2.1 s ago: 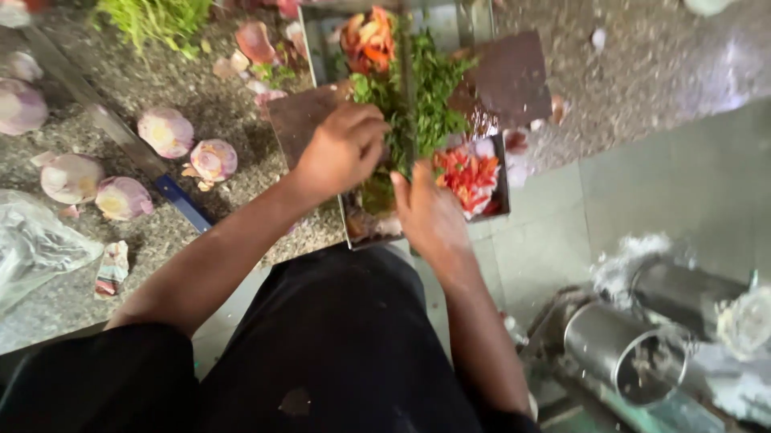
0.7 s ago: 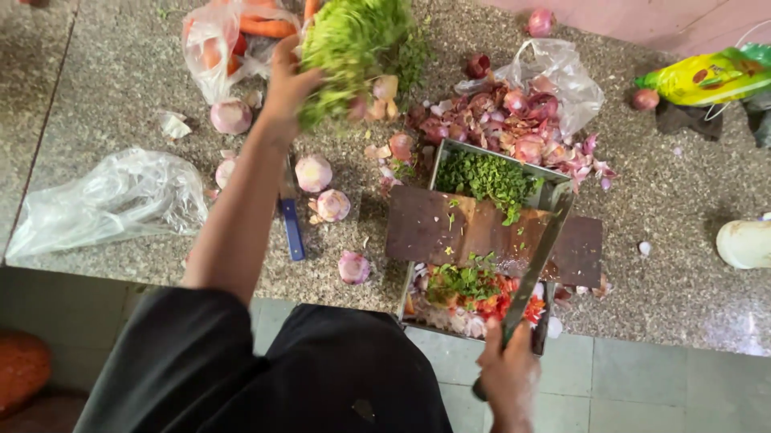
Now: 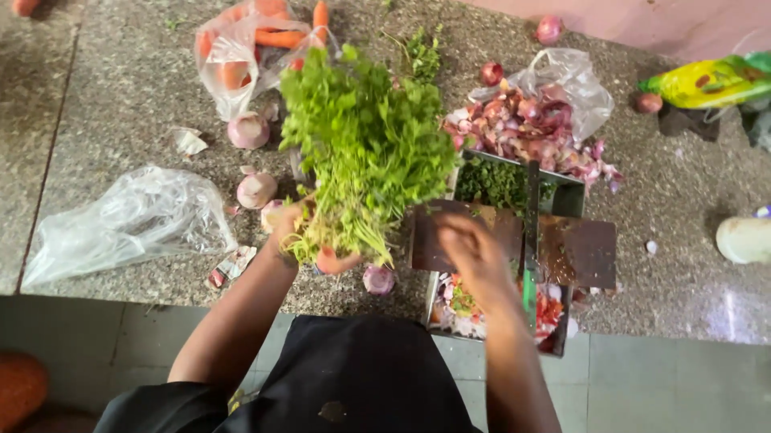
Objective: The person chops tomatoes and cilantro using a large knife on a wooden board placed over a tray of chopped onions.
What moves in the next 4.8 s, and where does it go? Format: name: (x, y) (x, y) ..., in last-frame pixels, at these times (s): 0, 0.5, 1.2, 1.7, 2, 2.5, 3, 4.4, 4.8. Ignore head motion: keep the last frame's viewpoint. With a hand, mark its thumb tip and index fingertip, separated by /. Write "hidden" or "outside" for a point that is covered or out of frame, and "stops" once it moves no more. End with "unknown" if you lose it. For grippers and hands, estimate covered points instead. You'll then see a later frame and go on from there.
large green-handled knife: (531, 247) (531, 247) (531, 247) (531, 247) (531, 247) (531, 247) hidden (626, 361) (640, 367)
large bunch of cilantro: (361, 150) (378, 180) (397, 153) (420, 135) (419, 92) (395, 78) (298, 162) stops
small handful of cilantro: hidden hidden (471, 171) (422, 217) (436, 181) (430, 253) (479, 236) (467, 274) (485, 283)
left hand: (351, 216)/(366, 180) (394, 246)/(393, 205) (401, 184)/(408, 176) (425, 172)/(432, 168) (431, 111)/(441, 116) (395, 80)/(392, 82) (342, 135)/(327, 101) (476, 286)/(494, 261) (493, 305)/(516, 282)
right hand: (450, 236)/(454, 218) (399, 212)/(409, 180) (448, 190)/(450, 173) (411, 223)/(415, 206) (431, 186)/(428, 193) (468, 217)/(462, 204) (543, 215)/(510, 207) (551, 379)/(549, 360) (550, 388)/(559, 373)

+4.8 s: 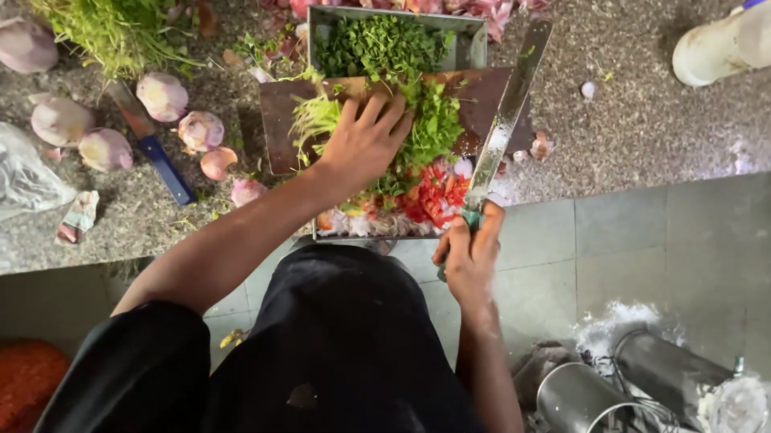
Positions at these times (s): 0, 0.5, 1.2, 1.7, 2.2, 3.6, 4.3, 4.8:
large green-handled knife: (496, 144) (428, 123) (422, 98) (497, 132) (536, 165) (452, 106) (412, 133) (411, 142)
small handful of cilantro: (383, 123) (373, 113) (383, 113) (379, 117) (381, 108) (375, 106) (388, 120) (391, 123)
left hand: (388, 144)/(405, 106) (394, 133)/(400, 122) (388, 140)/(401, 122) (386, 140)/(403, 113) (419, 38)/(398, 29) (370, 143)/(386, 108) (396, 123)/(402, 111) (394, 123)/(400, 115)
right hand: (459, 218)/(471, 200) (414, 201)/(434, 181) (415, 186)/(432, 171) (459, 215)/(468, 206) (477, 232)/(481, 228) (440, 205)/(454, 191) (401, 210)/(419, 200) (401, 215)/(419, 200)

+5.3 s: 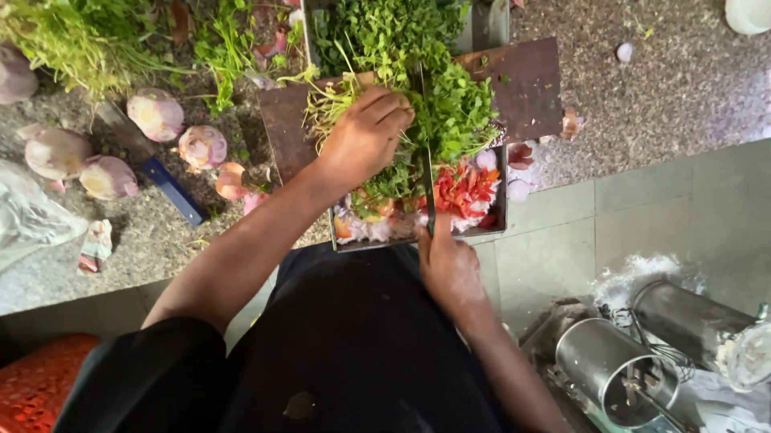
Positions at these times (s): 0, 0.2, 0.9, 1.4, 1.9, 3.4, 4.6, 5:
large green-handled knife: (428, 162) (429, 109) (433, 145) (428, 123) (404, 119) (498, 161) (412, 156) (490, 131)
small handful of cilantro: (404, 118) (410, 120) (412, 124) (416, 129) (422, 128) (402, 100) (410, 109) (415, 143)
left hand: (400, 123)/(407, 117) (398, 131)/(408, 125) (401, 135)/(401, 133) (396, 140)/(398, 133) (383, 141)/(386, 144) (384, 128)/(406, 96) (389, 112)/(383, 109) (429, 98)/(421, 60)
right hand: (419, 222)/(435, 205) (420, 191)/(437, 176) (423, 214)/(439, 197) (416, 208)/(432, 198) (401, 180)/(419, 173) (479, 223)/(482, 220) (402, 210)/(421, 200) (467, 203)/(472, 199)

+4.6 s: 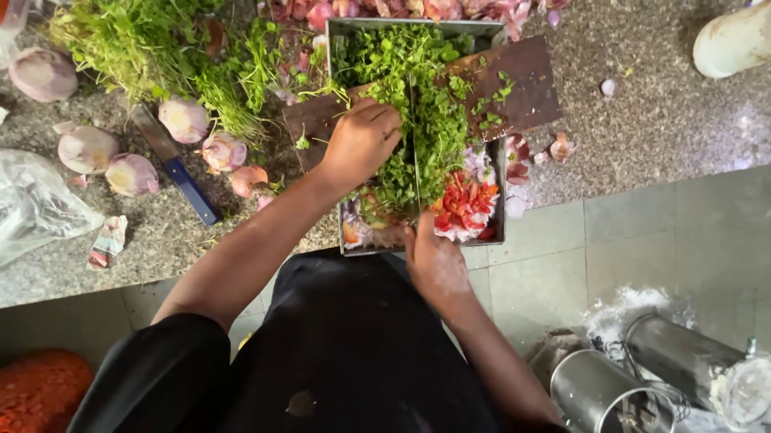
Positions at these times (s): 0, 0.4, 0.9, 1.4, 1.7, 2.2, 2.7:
large green-handled knife: (416, 174) (488, 151) (525, 218) (517, 178) (491, 145) (439, 107) (439, 107)
small handful of cilantro: (416, 130) (420, 161) (415, 209) (434, 199) (452, 211) (422, 204) (422, 204)
left hand: (397, 132)/(392, 129) (433, 121)/(427, 89) (413, 277)/(418, 230) (419, 247)/(404, 212) (435, 236)/(427, 229) (264, 321)/(257, 319) (307, 279)/(314, 252)
right hand: (407, 222)/(425, 214) (468, 213)/(473, 210) (505, 271)/(502, 270) (510, 238)/(508, 236) (504, 200)/(524, 180) (542, 268)/(535, 263) (468, 314)/(453, 313)

